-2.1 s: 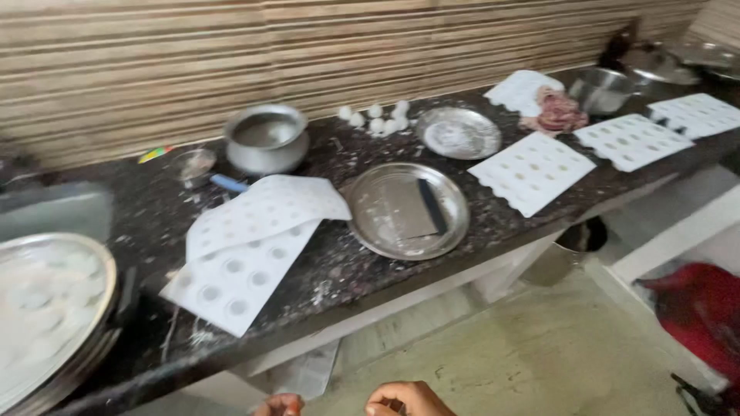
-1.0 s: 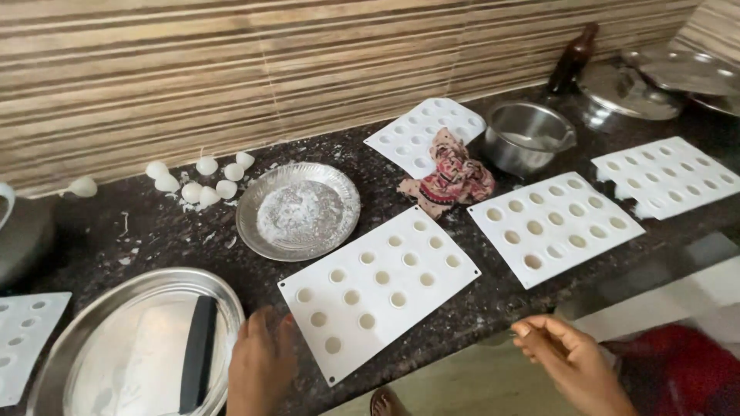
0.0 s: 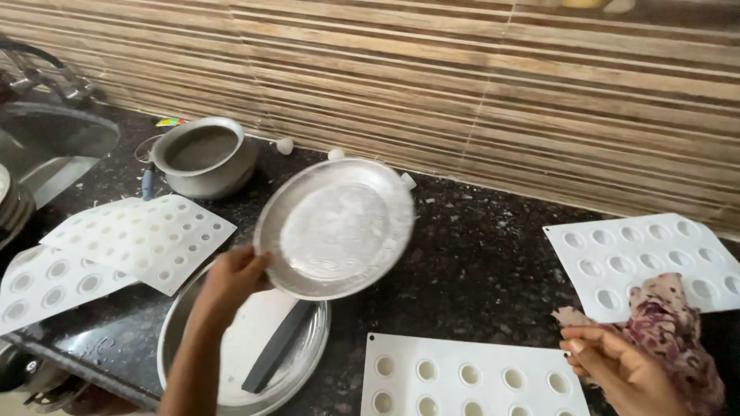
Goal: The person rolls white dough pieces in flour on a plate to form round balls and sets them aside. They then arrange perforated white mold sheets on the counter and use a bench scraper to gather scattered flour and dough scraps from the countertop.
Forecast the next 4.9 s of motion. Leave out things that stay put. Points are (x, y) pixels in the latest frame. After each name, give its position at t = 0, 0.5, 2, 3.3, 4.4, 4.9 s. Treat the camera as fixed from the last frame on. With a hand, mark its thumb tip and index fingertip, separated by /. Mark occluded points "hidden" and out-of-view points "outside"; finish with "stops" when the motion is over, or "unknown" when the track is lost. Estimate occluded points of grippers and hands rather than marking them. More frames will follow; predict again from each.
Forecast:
small silver foil plate: (334, 229) (296, 247) (296, 258) (296, 248) (288, 225) (298, 241)
three white molded pieces: (407, 181) (407, 181) (342, 182) (308, 224) hidden hidden
two white molded pieces: (335, 154) (335, 154) (335, 154) (354, 165) (297, 182) hidden
left hand: (265, 257)/(273, 262) (242, 284)/(248, 286) (236, 275)/(238, 271) (236, 269)/(238, 264) (234, 237)/(241, 238) (243, 255)/(242, 247)
right hand: (579, 342)/(567, 337) (502, 314)/(500, 310) (317, 178)/(326, 175) (322, 175)/(336, 155) (290, 196)/(292, 183) (275, 147)/(278, 132)

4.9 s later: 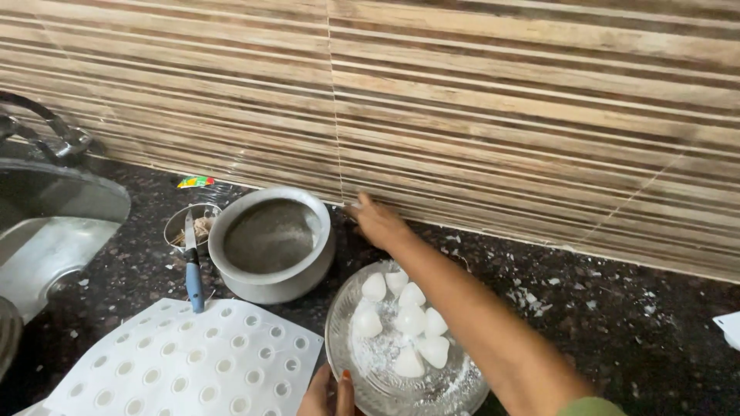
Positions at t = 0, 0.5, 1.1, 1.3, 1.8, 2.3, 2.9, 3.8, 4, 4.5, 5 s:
small silver foil plate: (405, 343) (423, 331) (440, 302) stops
white silicone mold with filled cavities: outside outside outside outside outside outside outside outside (718, 402) (658, 321) (675, 336)
single white molded piece: (351, 208) (394, 282) hidden hidden hidden hidden hidden hidden hidden hidden hidden
left hand: (340, 371)/(333, 356) (365, 343)/(362, 341) outside outside outside outside outside outside (565, 335)/(553, 335) (538, 269)/(525, 271) (559, 304)/(534, 283)
right hand: (352, 219)/(350, 198) (391, 295)/(386, 268) outside outside outside outside outside outside outside outside outside

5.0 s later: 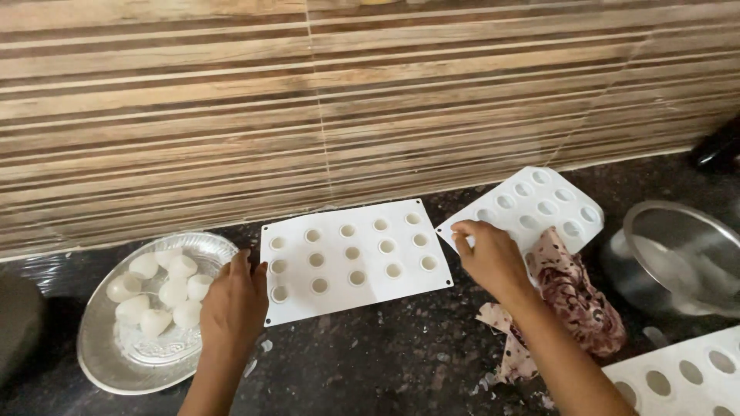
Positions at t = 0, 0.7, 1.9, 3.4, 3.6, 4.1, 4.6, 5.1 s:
bench scraper with black handle: outside outside outside outside outside (517, 391) (472, 368) outside
white silicone mold with filled cavities: (353, 259) (348, 253) outside outside outside outside outside outside
left hand: (261, 266)/(244, 253) (254, 297)/(249, 297) outside outside outside outside outside outside
right hand: (458, 236)/(456, 226) (438, 253)/(440, 251) outside outside outside (539, 382)/(527, 364) (493, 353)/(493, 345) (177, 410)/(189, 405)

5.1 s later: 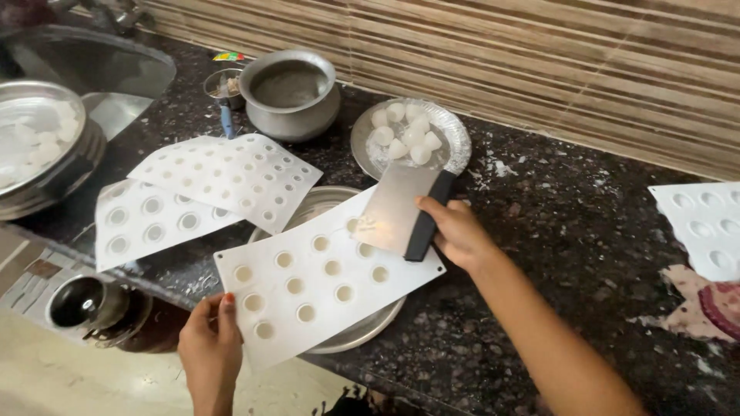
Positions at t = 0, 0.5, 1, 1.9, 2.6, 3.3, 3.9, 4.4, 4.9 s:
bench scraper with black handle: (405, 211) (660, 363) (624, 415) outside (697, 367) (650, 383) (675, 402) outside outside
white silicone mold with filled cavities: (324, 277) (523, 240) stops
pink patterned cloth: (700, 306) (700, 306) (700, 306) (700, 306) (700, 306) outside outside hidden hidden
left hand: (231, 299)/(231, 301) (265, 293)/(251, 291) (458, 329)/(451, 305) (467, 316)/(458, 312) (441, 324)/(428, 316) outside outside unknown
right hand: (424, 199)/(418, 206) (699, 376)/(693, 386) outside outside (713, 370)/(723, 384) (669, 371)/(686, 384) (676, 407)/(695, 412) outside outside

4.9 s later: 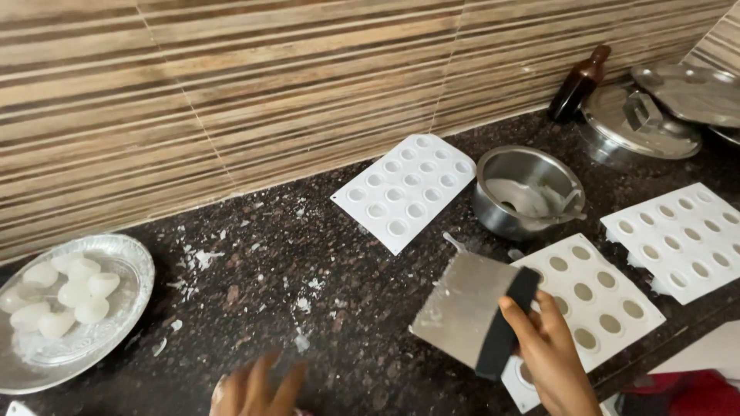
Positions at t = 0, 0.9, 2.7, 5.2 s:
bench scraper with black handle: (475, 313) (497, 314) hidden (455, 329)
empty white silicone mold: (405, 190) (338, 220) outside hidden
straight-sided steel pot: (528, 193) (528, 193) (528, 193) (580, 161)
left hand: (335, 380)/(310, 344) (262, 245)/(259, 244) (620, 326)/(608, 311) unknown
right hand: (506, 301)/(509, 294) (531, 302)/(534, 297) outside (623, 168)/(618, 172)

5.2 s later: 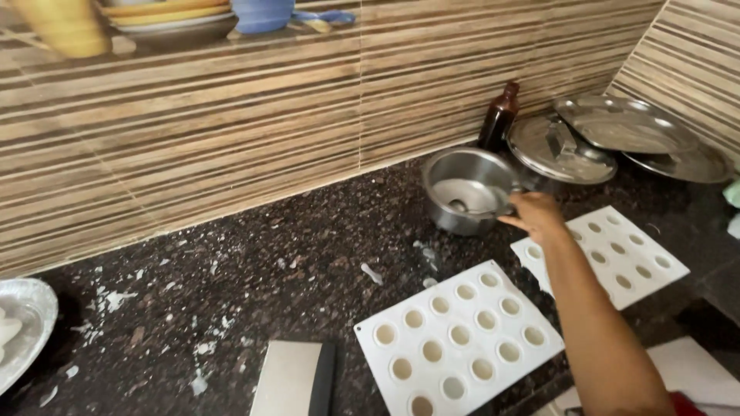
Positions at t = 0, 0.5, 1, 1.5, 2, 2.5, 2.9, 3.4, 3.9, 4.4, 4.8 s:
white silicone mold with filled cavities: (460, 341) (460, 341) (447, 324) (453, 346) (469, 343) (479, 340) (477, 338) (465, 332) (441, 262) (398, 183) (386, 171)
straight-sided steel pot: (468, 191) (511, 166) (520, 170) stops
right hand: (510, 196)/(508, 199) (545, 175)/(544, 181) (526, 288)/(521, 282) (537, 292)/(529, 292) (530, 297)/(526, 296) (529, 296)/(527, 291) (534, 298)/(530, 292) (537, 300)/(532, 294) (517, 238)/(511, 235) (466, 177)/(464, 176) (449, 167)/(449, 165)

